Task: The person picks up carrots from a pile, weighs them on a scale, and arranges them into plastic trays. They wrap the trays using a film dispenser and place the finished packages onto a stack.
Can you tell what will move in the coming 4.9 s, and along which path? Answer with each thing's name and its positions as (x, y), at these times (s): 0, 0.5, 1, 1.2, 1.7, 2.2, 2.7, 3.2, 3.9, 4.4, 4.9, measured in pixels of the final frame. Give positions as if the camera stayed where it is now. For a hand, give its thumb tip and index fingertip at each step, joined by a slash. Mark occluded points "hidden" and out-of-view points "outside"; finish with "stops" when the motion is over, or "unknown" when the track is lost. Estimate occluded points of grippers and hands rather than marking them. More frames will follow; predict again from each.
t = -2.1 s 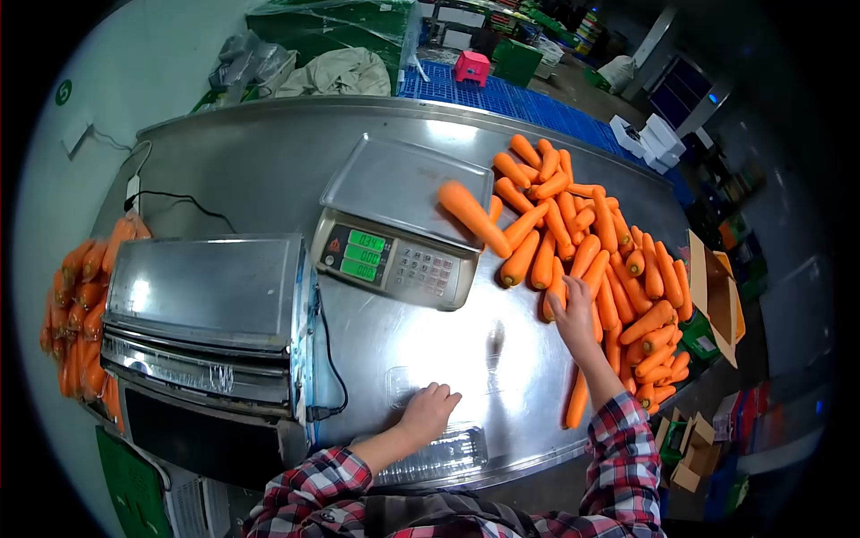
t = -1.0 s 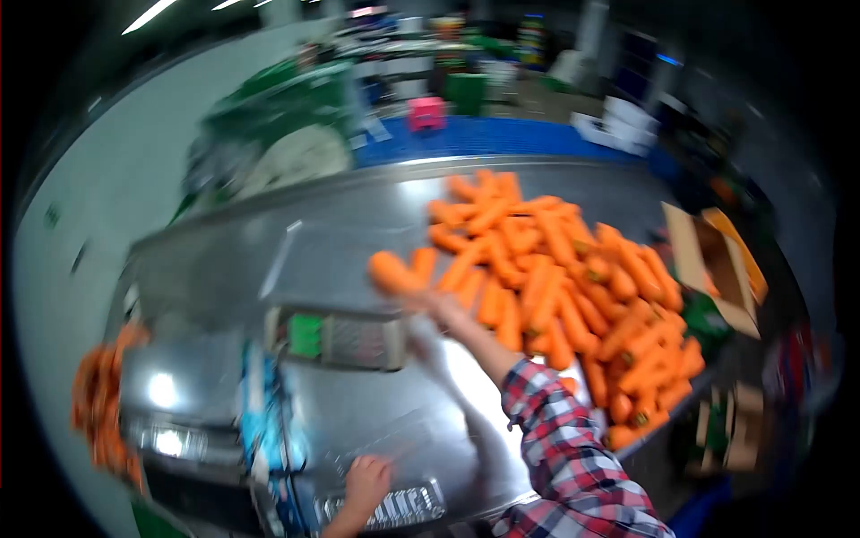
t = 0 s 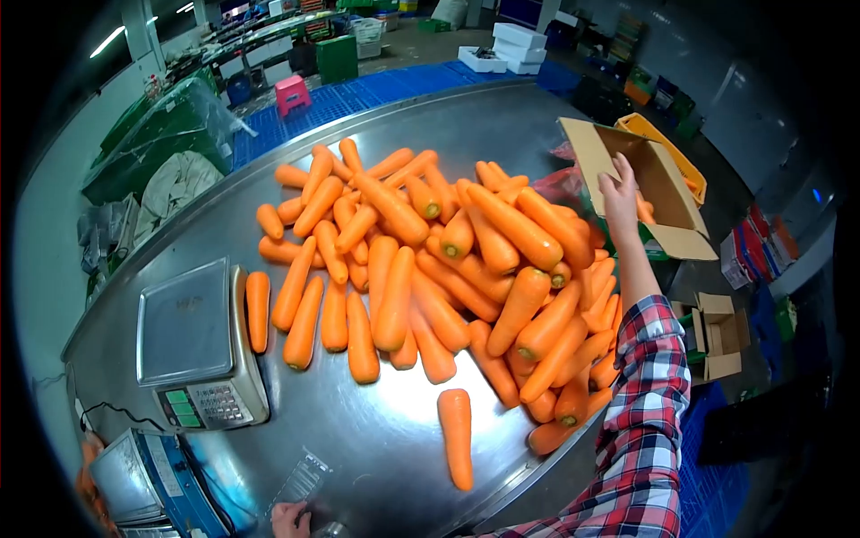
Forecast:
orange carrot: (395, 297) (392, 295) (310, 476) (313, 490) (314, 494) (316, 511) (323, 506) (308, 495) (121, 500) stops
orange carrot: (441, 313) (441, 313) (441, 313) (433, 302) (332, 450) (321, 491) (320, 491) (317, 470) (116, 477) (119, 487) (122, 485)
clear plastic tray: (301, 487) (307, 480) (290, 506) (290, 506) (290, 506) (290, 506) (305, 520) (301, 501) (114, 493) (119, 498) (125, 494)
left hand: (306, 514)/(305, 505) (320, 504)/(316, 495) (322, 514)/(290, 478) (311, 522)/(296, 490) (292, 513)/(278, 492) (292, 528)/(273, 510) (289, 521)/(275, 501) (267, 509)/(257, 488) unknown
right hand: (603, 174)/(617, 154) (376, 312)/(412, 276) (375, 411)/(380, 385) (442, 335)/(455, 299) (363, 467)/(344, 442) (385, 468)/(381, 450) (360, 498)/(342, 478) (370, 473)/(369, 468) (123, 484)/(123, 472) (124, 506)/(106, 489) (162, 533)/(165, 537)

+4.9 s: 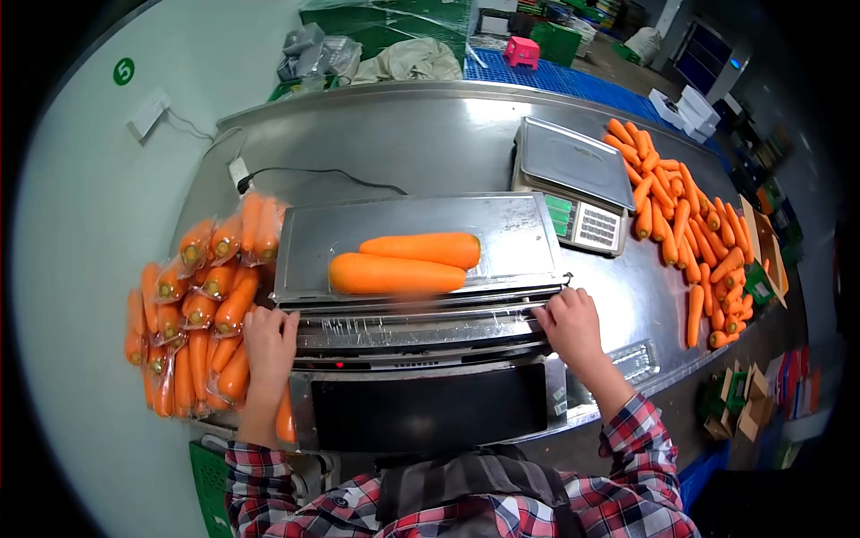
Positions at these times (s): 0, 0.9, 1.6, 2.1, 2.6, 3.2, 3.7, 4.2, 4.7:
orange carrot: (395, 274) (395, 274) (388, 279) (405, 419) (424, 480) (414, 482) (215, 300) hidden hidden
orange carrot: (421, 249) (421, 249) (417, 251) (423, 391) (445, 443) (441, 446) (190, 276) hidden hidden
clear plastic tray: (406, 264) (406, 264) (399, 265) (413, 405) (432, 453) (422, 457) (206, 288) hidden hidden
left hand: (295, 316)/(285, 322) (341, 236)/(347, 237) (322, 250)/(312, 268) (329, 414)/(332, 411) (352, 482)/(365, 459) (377, 424)/(434, 427) (144, 330)/(162, 312) (186, 222)/(185, 217) (555, 320)/(551, 307)
right hand: (540, 309)/(553, 312) (474, 222)/(472, 220) (488, 244)/(491, 259) (496, 381)/(503, 377) (468, 383)/(458, 379) (497, 395)/(466, 400) (553, 353)/(534, 344) (620, 395)/(619, 369) (628, 397)/(629, 393)

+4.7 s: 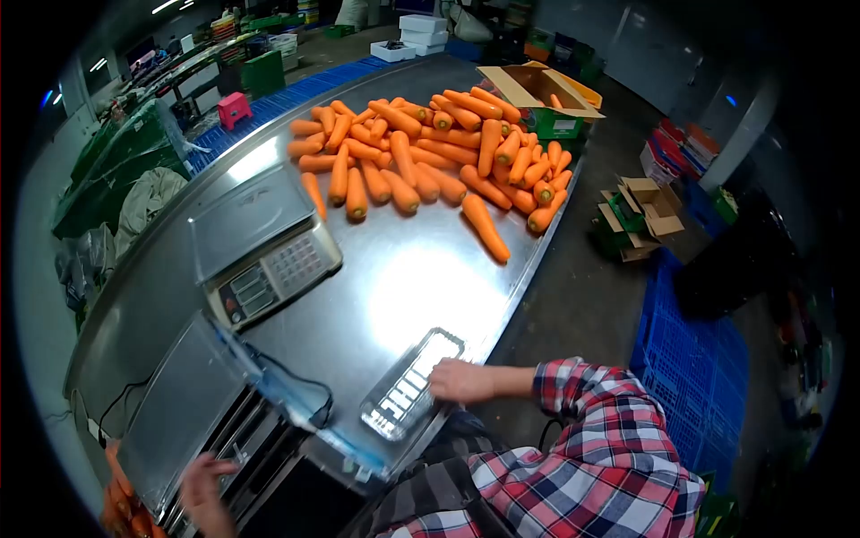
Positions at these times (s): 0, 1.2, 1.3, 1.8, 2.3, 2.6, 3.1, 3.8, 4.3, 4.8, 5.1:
large orange carrot: (485, 226) (274, 201) (265, 204) (271, 208) (283, 191) (338, 163) (558, 108) hidden hidden hidden hidden
tapered orange carrot: (442, 184) (442, 184) (442, 184) (442, 184) (442, 184) (442, 184) (442, 184) (442, 184) (445, 187) (366, 193) (286, 197)
clear plastic tray: (413, 383) (394, 307) (389, 310) (384, 320) (385, 307) (394, 300) (395, 294) (395, 304) (409, 265) (406, 271) (406, 271)
left hand: (203, 467)/(203, 452) (399, 341)/(397, 327) (399, 341)/(395, 327) (409, 327)/(398, 309) (400, 330)/(397, 321) (399, 332)/(395, 322) (399, 326)/(395, 319) (409, 328)/(404, 318) (433, 264)/(422, 255) (423, 259)/(405, 260) (426, 304)/(419, 304)
right hand: (443, 395)/(440, 391) (296, 217)/(287, 199) (284, 218)/(276, 199) (342, 203)/(337, 184) (301, 211)/(310, 201) (360, 164)/(362, 178) (560, 119)/(558, 129) (501, 92)/(497, 91) (448, 188)/(449, 188) (392, 206)/(375, 188) (301, 202)/(304, 188)

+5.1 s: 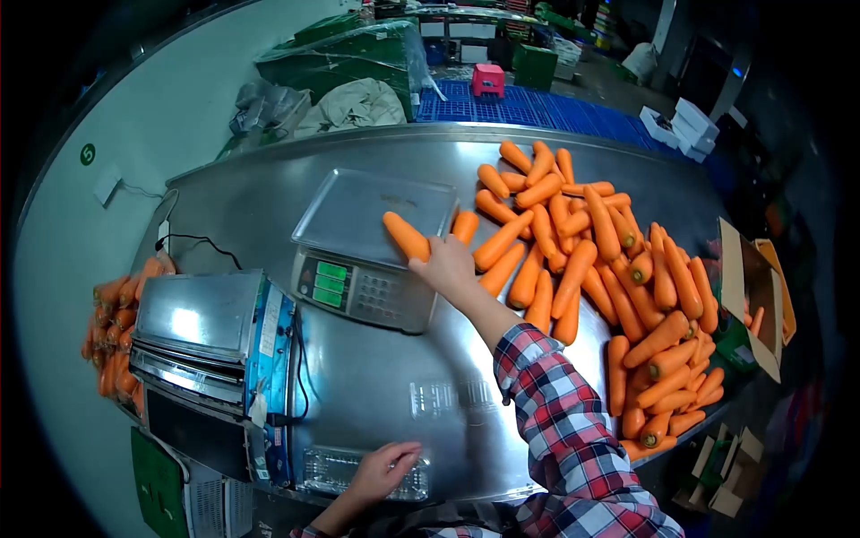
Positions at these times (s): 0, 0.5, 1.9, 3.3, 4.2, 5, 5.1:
tapered orange carrot: (410, 239) (405, 241) (450, 406) (414, 417) stops
long orange carrot: (500, 241) (500, 241) (500, 241) (488, 254) (411, 244) (407, 246) (410, 252)
clear plastic tray: (460, 395) hidden (454, 406) (423, 423) stops
left hand: (415, 457)/(417, 446) (363, 469)/(375, 461) (425, 425)/(438, 396) (387, 433)/(392, 402) (388, 433)/(390, 402) (385, 430)/(391, 400) (382, 428)/(385, 397)
right hand: (414, 261)/(434, 243) (463, 281)/(488, 264) (510, 400)/(513, 393) (493, 263)/(484, 250) (450, 265)/(478, 252) (435, 254)/(451, 253) (440, 266)/(454, 261)

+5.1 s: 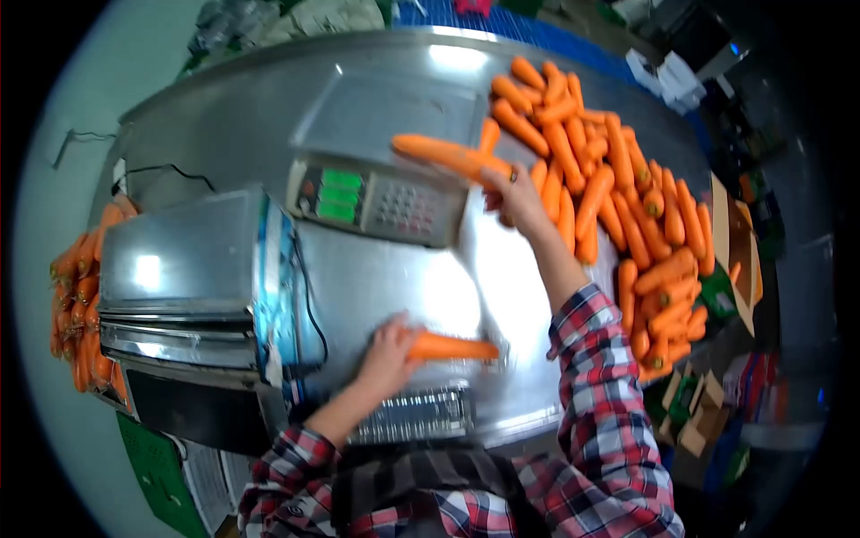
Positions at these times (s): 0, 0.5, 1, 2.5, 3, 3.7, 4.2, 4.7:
tapered orange carrot: (446, 347) (436, 351) (430, 352) (139, 288) (139, 288) (152, 283) (173, 403) (174, 458)
long orange carrot: (454, 157) (488, 350) (470, 345) (139, 268) (139, 268) (156, 261) (179, 385) (179, 433)
clear plastic tray: (451, 351) (451, 351) (448, 349) (136, 281) (136, 281) (151, 274) (174, 395) (174, 440)
left hand: (418, 361)/(420, 326) (407, 360)/(410, 323) (404, 351)/(403, 312) (107, 333)/(103, 334) (57, 294)/(60, 311) (109, 265)/(114, 270) (123, 378)/(126, 376) (134, 451)/(148, 444)
right hand: (488, 176)/(495, 171) (510, 379)/(525, 346) (515, 361)/(520, 340) (196, 345)/(207, 351) (140, 294)/(147, 321) (173, 262)/(179, 281) (187, 396)/(196, 409) (169, 386)/(172, 387)

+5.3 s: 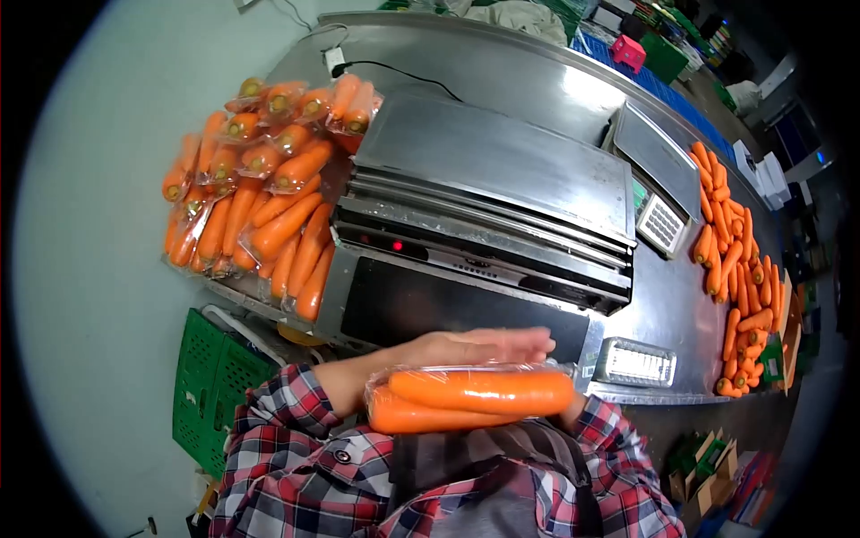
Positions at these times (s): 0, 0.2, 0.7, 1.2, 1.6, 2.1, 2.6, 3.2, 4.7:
tapered orange carrot: (439, 414) (442, 395) (297, 129) (298, 69) (456, 76) stops
long orange carrot: (481, 391) (481, 374) (302, 78) (416, 76) (467, 83) stops
clear plastic tray: (465, 394) (463, 378) (299, 103) (298, 71) (463, 80) stops
clear plastic tray: (637, 363) (637, 363) (637, 363) (637, 363) (634, 365) (650, 363) (654, 363) (677, 328) (676, 322)
orange carrot: (730, 261) (730, 261) (730, 261) (730, 261) (730, 261) (730, 261) (730, 261) (734, 258) (696, 199)
left hand: (495, 346)/(532, 346) (392, 313)/(449, 343) (193, 128)/(233, 114) (327, 40)/(341, 46) (382, 52)/(396, 54) (623, 386)/(634, 375) (620, 387)/(625, 383) (666, 343)/(672, 332) (649, 358)/(641, 349)
right hand: (506, 338)/(461, 338) (557, 337)/(516, 342) (544, 302)/(520, 296) (603, 369)/(595, 366) (642, 392)/(642, 387) (662, 397)/(662, 393) (673, 391)/(672, 382) (727, 269)/(738, 269) (718, 243)/(721, 234)

